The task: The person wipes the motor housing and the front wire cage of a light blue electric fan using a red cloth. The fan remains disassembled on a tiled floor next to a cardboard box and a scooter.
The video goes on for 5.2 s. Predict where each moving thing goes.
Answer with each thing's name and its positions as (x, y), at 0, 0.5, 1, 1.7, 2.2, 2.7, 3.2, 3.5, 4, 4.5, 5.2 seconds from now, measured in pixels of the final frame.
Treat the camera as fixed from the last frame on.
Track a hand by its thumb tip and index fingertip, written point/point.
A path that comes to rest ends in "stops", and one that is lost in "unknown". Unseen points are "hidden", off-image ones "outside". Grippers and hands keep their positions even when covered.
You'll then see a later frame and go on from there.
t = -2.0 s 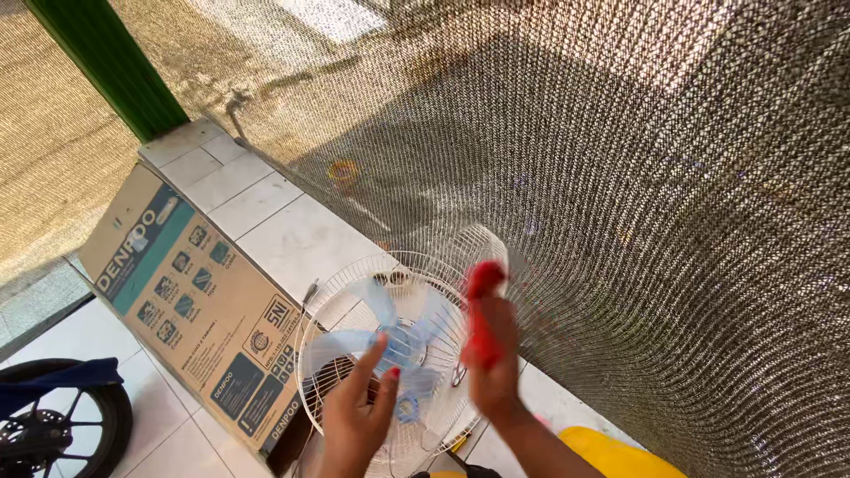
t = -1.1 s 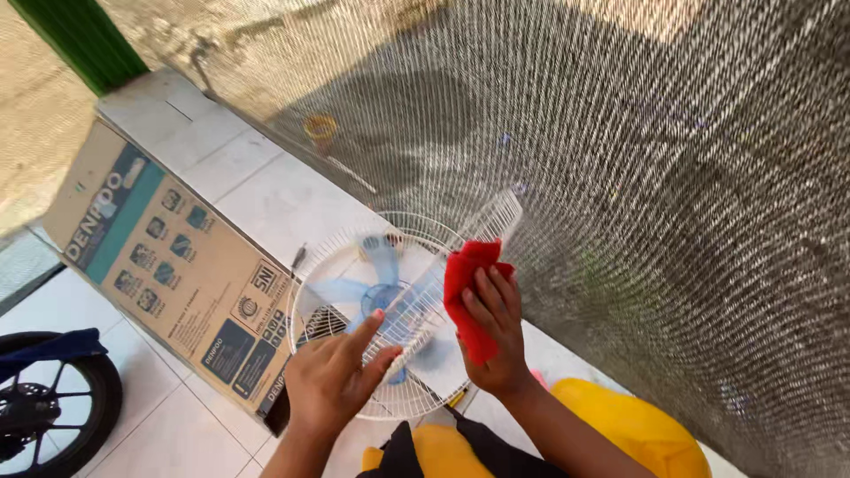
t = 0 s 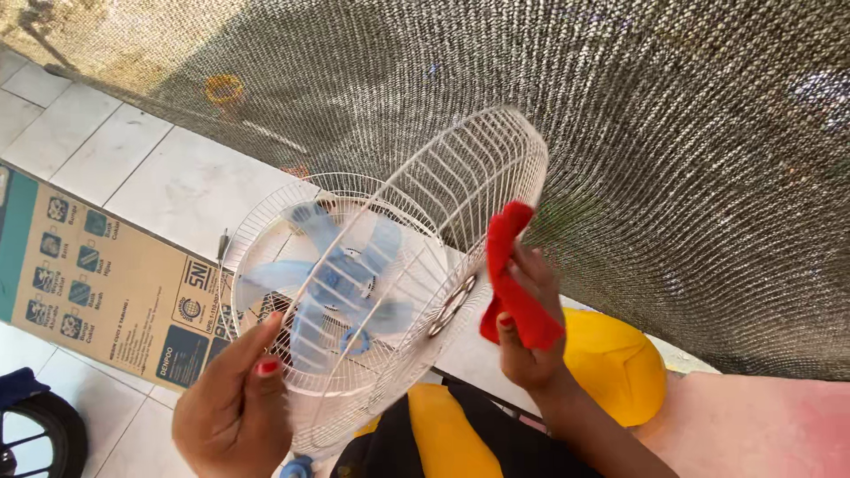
red cloth: (513, 276) (444, 281) (432, 279) (448, 222) (423, 231) (397, 288) (396, 336) (508, 275) (414, 326) (407, 324) (438, 309)
white front wire fan cage: (412, 281) (369, 325) (380, 286) (381, 294) (370, 333) (390, 325) (363, 324) (367, 317) (382, 320) (377, 296) (346, 292)
left hand: (267, 352)/(264, 326) (279, 379)/(274, 350) (296, 315)/(294, 293) (338, 342)/(304, 311) (325, 387)/(283, 363) (331, 380)/(302, 354) (320, 332)/(321, 300) (337, 326)/(322, 296) (346, 335)/(337, 298) (324, 319)/(310, 287) (278, 317)/(256, 290)
right hand: (500, 319)/(506, 266) (438, 316)/(435, 271) (436, 317)/(431, 273) (437, 245)/(445, 204) (425, 251)/(424, 213) (404, 331)/(395, 304) (412, 370)/(406, 343) (521, 269)/(518, 258) (392, 357)/(392, 321) (402, 358)/(396, 317) (454, 294)/(440, 289)

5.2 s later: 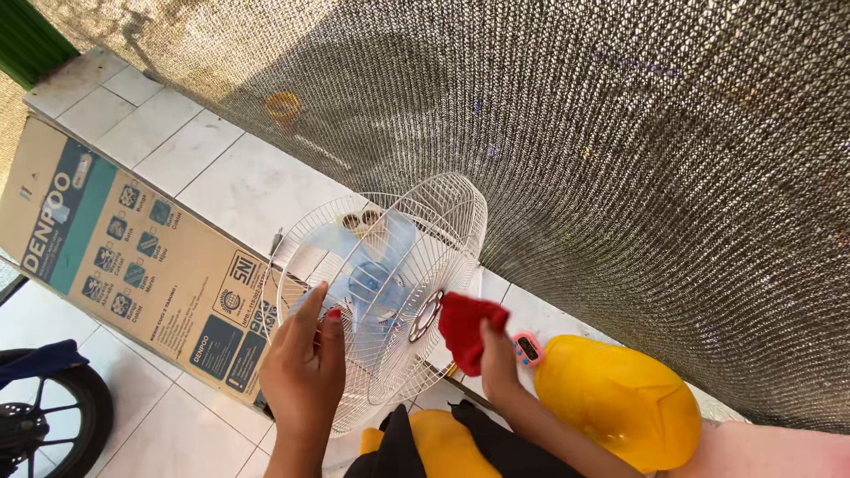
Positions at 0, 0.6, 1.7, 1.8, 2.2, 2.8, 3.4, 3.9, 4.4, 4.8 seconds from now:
red cloth: (469, 329) (461, 349) (392, 363) (397, 356) (409, 348) (498, 274) (463, 294) (450, 312) (512, 280) (525, 289)
white front wire fan cage: (398, 299) (397, 292) (443, 345) (443, 349) (427, 361) (423, 351) (417, 345) (412, 356) (405, 352) (389, 365)
left hand: (335, 314)/(318, 286) (323, 312)/(306, 286) (368, 375)/(359, 371) (363, 373)/(352, 374) (365, 375)/(353, 380) (354, 370)/(346, 378) (357, 367)/(349, 373) (342, 384)/(335, 391) (311, 377)/(303, 384) (257, 364)/(255, 369)
right hand: (486, 317)/(472, 310) (483, 332)/(464, 330) (365, 397)/(383, 347) (376, 390)/(392, 345) (401, 370)/(413, 338) (493, 317)/(493, 266) (441, 329)/(447, 282) (437, 325)/(448, 308) (503, 266)/(499, 275) (519, 275)/(517, 287)

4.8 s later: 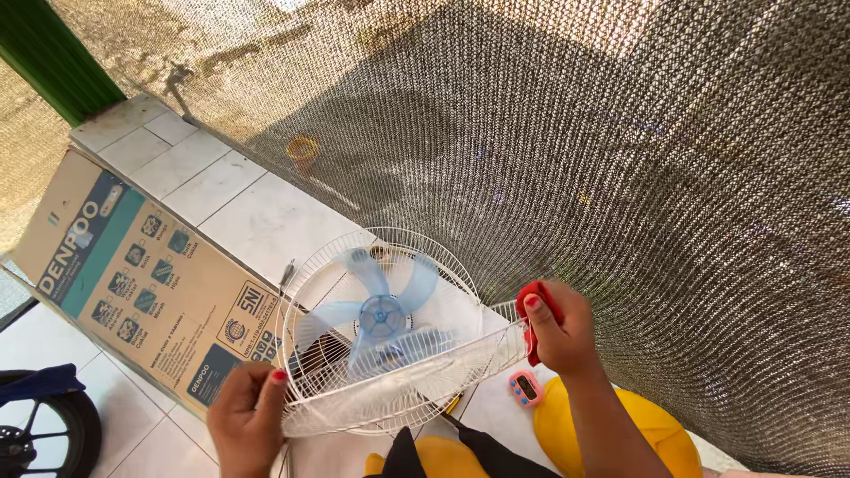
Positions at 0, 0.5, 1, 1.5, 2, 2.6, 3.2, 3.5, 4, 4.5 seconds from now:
red cloth: (535, 312) (451, 346) (502, 320) (496, 302) (480, 300) (498, 301) (474, 314) (505, 293) (515, 302) (431, 349)
white front wire fan cage: (405, 378) (374, 386) (378, 376) (383, 351) (382, 359) (398, 364) (397, 365) (400, 366) (400, 377) (387, 380)
left hand: (280, 371)/(277, 377) (391, 386)/(350, 406) (350, 374)/(308, 402) (319, 364)/(286, 390) (322, 370)/(298, 397) (343, 371)/(314, 394) (342, 383)/(319, 403) (343, 386)/(322, 406) (341, 396)/(320, 419) (360, 395)/(333, 419)
right hand: (530, 298)/(527, 312) (422, 348)/(444, 344) (485, 321)/(478, 293) (489, 308)/(488, 270) (458, 337)/(465, 290) (483, 336)/(480, 291) (472, 357)/(465, 322) (499, 305)/(498, 269) (510, 299)/(503, 268) (414, 402)/(402, 354)

